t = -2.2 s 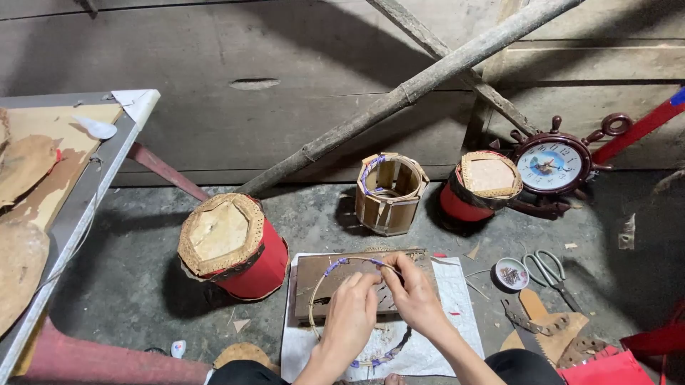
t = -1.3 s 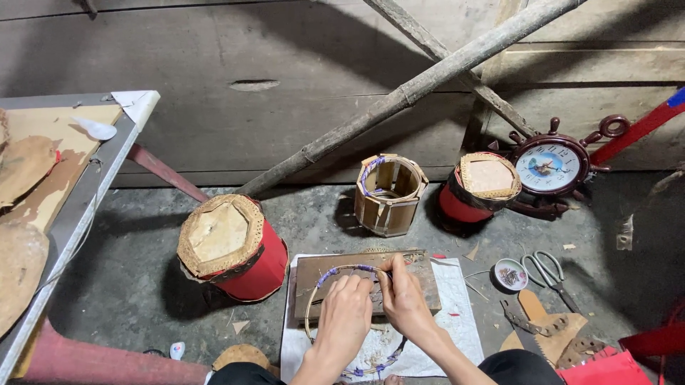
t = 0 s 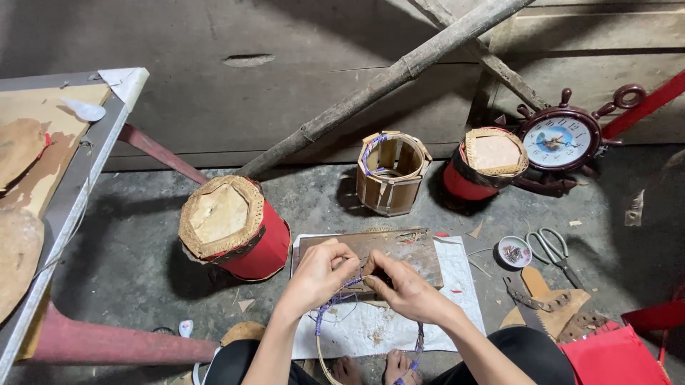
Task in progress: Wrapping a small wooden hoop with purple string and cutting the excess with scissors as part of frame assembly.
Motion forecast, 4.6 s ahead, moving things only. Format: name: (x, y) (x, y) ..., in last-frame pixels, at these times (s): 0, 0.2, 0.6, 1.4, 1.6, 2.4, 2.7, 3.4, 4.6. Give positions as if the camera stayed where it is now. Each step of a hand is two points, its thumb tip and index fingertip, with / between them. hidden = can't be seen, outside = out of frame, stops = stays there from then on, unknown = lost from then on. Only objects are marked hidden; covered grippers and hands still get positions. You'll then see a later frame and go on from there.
wooden hoop wrapped with purple string: (368, 329) (368, 332) (369, 331) (379, 284) (379, 285) (387, 264) (394, 260) (356, 290) (365, 325)
left hand: (356, 260)/(356, 268) (357, 258)/(357, 267) (361, 259)/(359, 264) (357, 261)/(365, 270) (360, 271)/(365, 270) (360, 293)/(359, 302) (315, 289)/(310, 252) (372, 266)/(380, 262) (346, 258)/(351, 258)
right hand: (366, 280)/(373, 281) (365, 280)/(371, 280) (370, 274)/(373, 275) (406, 239)/(403, 238) (407, 239)/(403, 238) (422, 226)/(417, 222) (426, 224)/(424, 222) (381, 247)/(378, 246) (364, 283)/(368, 283)

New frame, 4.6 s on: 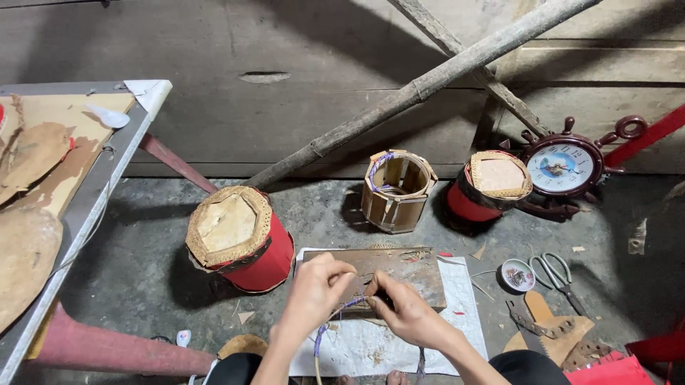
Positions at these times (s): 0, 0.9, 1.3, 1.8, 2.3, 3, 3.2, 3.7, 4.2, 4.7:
wooden hoop wrapped with purple string: (369, 342) (377, 300) (357, 315) (357, 322) (343, 332) (377, 292) (368, 297) (357, 309) (359, 305) (355, 319)
left hand: (353, 273)/(357, 273) (366, 295)/(369, 284) (368, 287)/(369, 302) (361, 284)/(360, 281) (338, 300)/(343, 307) (284, 269)/(288, 246) (330, 280)/(338, 274) (371, 287)/(380, 280) (362, 273)/(363, 273) (359, 277)/(358, 277)
right hand: (369, 300)/(374, 299) (393, 259)/(388, 260) (377, 274)/(373, 273) (367, 285)/(371, 290) (351, 308)/(351, 310) (412, 255)/(405, 254) (396, 260)/(392, 260) (385, 268)/(378, 266) (370, 283)/(364, 271) (364, 293)/(359, 267)

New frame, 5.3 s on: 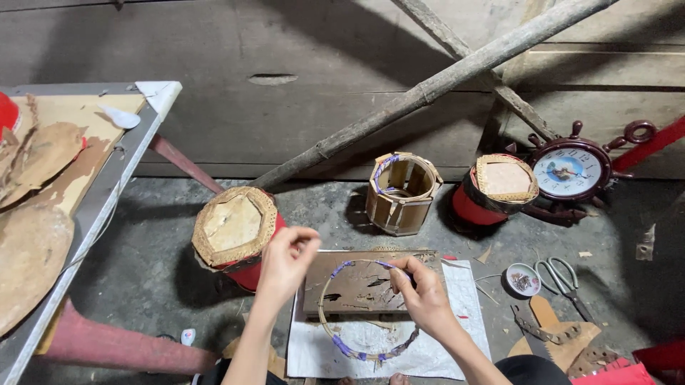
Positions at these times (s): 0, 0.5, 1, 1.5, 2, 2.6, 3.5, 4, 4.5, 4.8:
wooden hoop wrapped with purple string: (370, 309) (362, 304) (364, 317) (367, 341) (361, 341) (372, 306) (369, 310) (368, 337) (366, 327) (382, 302)
left hand: (317, 243)/(319, 239) (381, 280)/(387, 278) (368, 303)/(381, 295) (367, 289)/(361, 294) (360, 287)/(360, 289) (310, 251)/(316, 251) (378, 293)/(377, 286) (348, 267)/(350, 273) (359, 288)/(367, 292) (331, 271)/(333, 255)
right hand: (393, 271)/(388, 275) (391, 267)/(384, 266) (388, 277)/(386, 275) (373, 301)/(374, 300) (371, 298)/(363, 288) (399, 266)/(396, 264) (392, 272)/(390, 270) (376, 292)/(367, 291) (381, 284)/(368, 277) (405, 260)/(396, 256)

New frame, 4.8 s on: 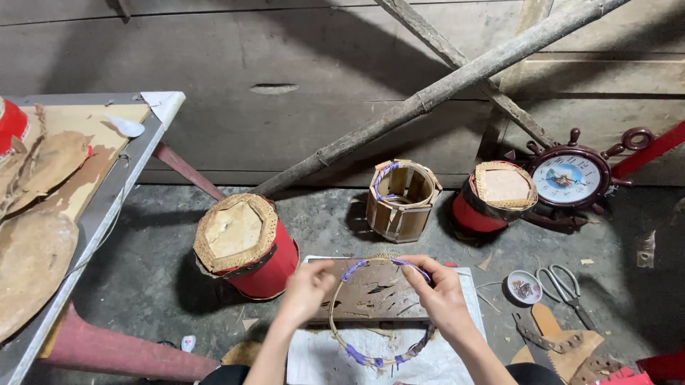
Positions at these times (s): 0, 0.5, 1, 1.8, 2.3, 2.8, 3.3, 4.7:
wooden hoop wrapped with purple string: (382, 310) (369, 318) (377, 332) (379, 342) (389, 303) (370, 313) (371, 310) (382, 299)
left hand: (331, 278)/(334, 262) (387, 309)/(381, 258) (365, 291)/(371, 288) (357, 286)/(360, 286) (329, 311)/(337, 297) (384, 311)/(374, 275) (382, 302)/(390, 295) (329, 276)/(342, 265)
right hand: (405, 268)/(396, 263) (390, 276)/(381, 268) (384, 287)/(376, 281) (374, 302)/(368, 312) (415, 261)/(405, 264) (388, 274)/(380, 268) (392, 271)/(382, 264) (405, 261)/(396, 264)

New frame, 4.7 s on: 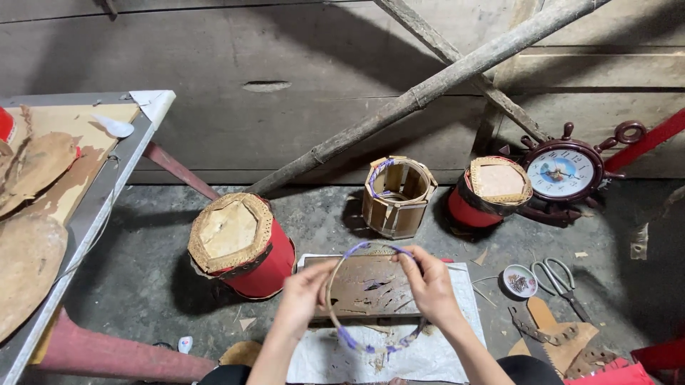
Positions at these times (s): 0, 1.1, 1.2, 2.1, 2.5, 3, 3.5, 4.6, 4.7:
wooden hoop wrapped with purple string: (378, 296) (370, 333) (372, 339) (385, 303) (372, 310) (358, 312) (376, 312) (378, 308) (377, 305)
left hand: (325, 274)/(338, 263) (353, 299)/(359, 296) (337, 287)/(348, 283) (360, 324)/(366, 326) (334, 304)/(345, 288) (378, 294)/(372, 278) (364, 289)/(369, 299) (315, 263)/(326, 268) (299, 265)/(297, 249)
right hand: (401, 257)/(392, 261) (373, 288)/(370, 293) (365, 299)/(372, 309) (403, 260)/(390, 265) (387, 270)/(378, 265) (380, 273)/(372, 269) (389, 274)/(381, 264) (395, 270)/(383, 268) (398, 268)/(386, 263)

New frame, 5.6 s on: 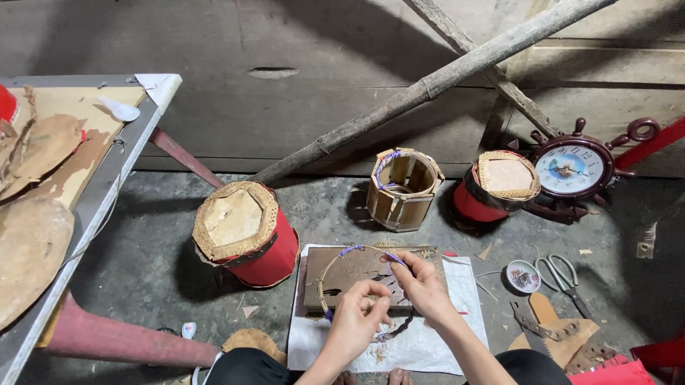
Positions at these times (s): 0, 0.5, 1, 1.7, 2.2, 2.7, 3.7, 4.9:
wooden hoop wrapped with purple string: (368, 292) (364, 291) (361, 285) (357, 294) (354, 292) (370, 303) (382, 302) (370, 314)
left hand: (386, 300)/(389, 298) (389, 292)/(386, 288) (399, 304)/(393, 301) (385, 289)/(383, 286) (379, 288)/(374, 290) (368, 290)/(376, 287) (329, 275)/(339, 271) (363, 278)/(364, 277)
right hand: (393, 264)/(383, 259) (387, 267)/(377, 260) (390, 264)/(380, 260) (382, 270)/(373, 267) (382, 265)/(371, 262) (377, 276)/(375, 274) (402, 257)/(394, 255) (374, 286)/(371, 283)

